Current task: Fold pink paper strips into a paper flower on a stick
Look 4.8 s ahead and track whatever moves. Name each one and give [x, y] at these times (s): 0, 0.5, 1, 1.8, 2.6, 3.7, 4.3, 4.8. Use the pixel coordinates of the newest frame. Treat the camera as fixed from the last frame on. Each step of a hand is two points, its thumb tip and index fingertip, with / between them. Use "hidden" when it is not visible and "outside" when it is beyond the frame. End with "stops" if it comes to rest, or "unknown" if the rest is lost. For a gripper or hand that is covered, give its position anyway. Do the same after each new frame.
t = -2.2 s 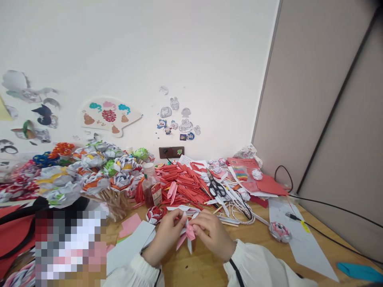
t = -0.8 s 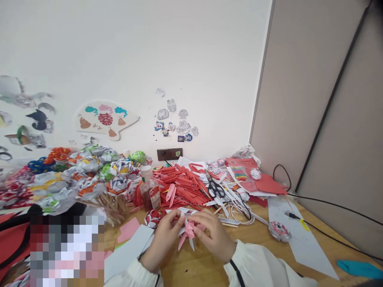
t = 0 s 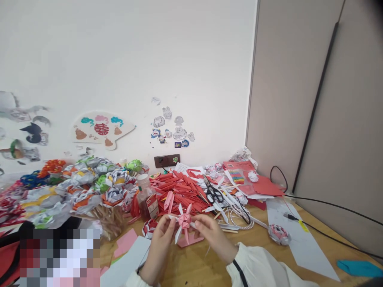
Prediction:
pink and white paper flower: [185, 222] [188, 231] [190, 238] [188, 239] [185, 239] [187, 245] [187, 246] [184, 250]
left hand: [178, 217]/[178, 221] [185, 225]/[184, 222] [189, 229]/[189, 227] [188, 227]/[185, 231] [185, 229]/[181, 235] [186, 237]/[184, 243] [184, 231]/[186, 227] [186, 234]/[179, 235]
right hand: [194, 222]/[190, 221] [194, 226]/[189, 226] [192, 228]/[190, 229] [185, 229]/[189, 229] [183, 230]/[188, 229] [182, 236]/[187, 237] [191, 238]/[187, 240] [187, 240]/[182, 243]

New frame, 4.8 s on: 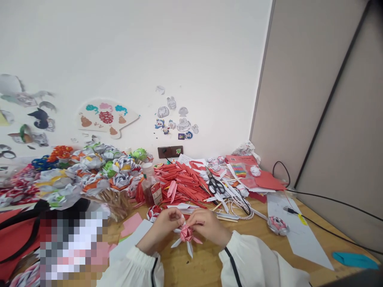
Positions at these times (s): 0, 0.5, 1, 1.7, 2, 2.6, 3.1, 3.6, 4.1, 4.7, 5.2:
right hand: [189, 225]/[184, 228] [186, 221]/[184, 230] [187, 220]/[185, 232] [188, 216]/[185, 227] [188, 217]/[186, 229] [186, 219]/[189, 234] [188, 218]/[189, 233] [187, 218]/[187, 230] [189, 216]/[186, 227] [187, 219]/[187, 232] [191, 213]/[185, 223]

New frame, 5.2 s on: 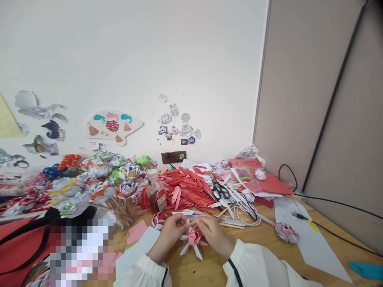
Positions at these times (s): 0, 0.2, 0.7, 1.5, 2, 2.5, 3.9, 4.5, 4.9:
pink and white paper flower: [194, 237] [194, 238] [194, 238] [195, 233] [193, 236] [193, 233] [199, 223] [198, 223] [195, 226]
left hand: [193, 223]/[188, 226] [193, 225]/[188, 227] [194, 225]/[188, 228] [192, 220]/[189, 224] [191, 221]/[189, 225] [191, 220]/[189, 225] [195, 222]/[195, 227] [194, 219]/[192, 224] [193, 219]/[194, 220]
right hand: [197, 220]/[191, 230] [194, 223]/[192, 236] [195, 221]/[193, 235] [197, 220]/[192, 230] [194, 227]/[196, 240] [188, 239]/[192, 235] [199, 223]/[196, 221] [196, 222]/[194, 223] [196, 228]/[192, 224]

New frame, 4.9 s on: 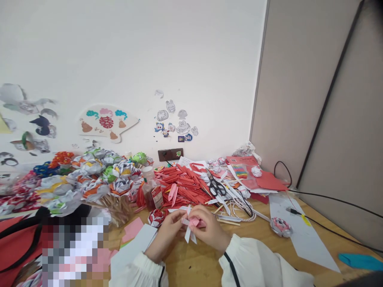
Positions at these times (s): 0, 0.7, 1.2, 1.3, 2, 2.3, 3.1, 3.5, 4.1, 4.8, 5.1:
left hand: [189, 216]/[190, 217] [190, 214]/[190, 216] [188, 212]/[187, 215] [187, 212]/[188, 214] [188, 214]/[187, 215] [186, 211]/[184, 213] [187, 218]/[187, 220] [185, 214]/[188, 215] [188, 217]/[186, 217] [187, 213]/[184, 213] [185, 211]/[184, 211]
right hand: [192, 225]/[187, 222] [191, 227]/[185, 223] [190, 229]/[185, 223] [191, 228]/[186, 217] [192, 231]/[184, 223] [191, 231]/[185, 222] [189, 233]/[184, 228] [192, 230]/[184, 227] [189, 236]/[186, 219] [190, 231]/[186, 220] [193, 226]/[189, 212]

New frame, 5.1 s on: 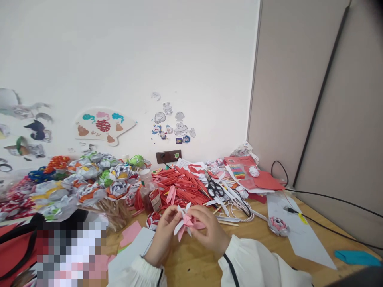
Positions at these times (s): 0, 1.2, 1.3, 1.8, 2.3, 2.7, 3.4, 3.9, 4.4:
pink and white paper flower: [186, 221] [188, 212] [188, 217] [188, 220] [192, 225] [193, 228] [192, 229] [191, 230] [191, 236]
left hand: [184, 213]/[182, 213] [179, 216]/[178, 209] [175, 209]/[179, 206] [185, 212]/[183, 211] [190, 220]/[190, 211] [192, 223]/[190, 219] [189, 219]/[189, 219] [189, 221]/[187, 223] [192, 221]/[186, 226]
right hand: [192, 228]/[187, 214] [198, 206]/[197, 206] [197, 209]/[196, 210] [197, 205]/[197, 208] [194, 218]/[190, 213] [193, 219]/[190, 217] [194, 219]/[191, 217] [193, 221]/[192, 219] [189, 225]/[192, 223]

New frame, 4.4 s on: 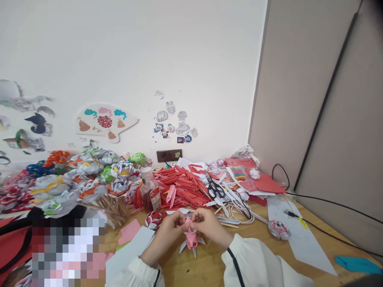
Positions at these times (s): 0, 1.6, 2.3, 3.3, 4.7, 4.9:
right hand: [189, 225]/[192, 223] [191, 228]/[191, 228] [188, 229]/[186, 228] [188, 223]/[182, 226] [189, 227]/[182, 229] [188, 228]/[183, 233]

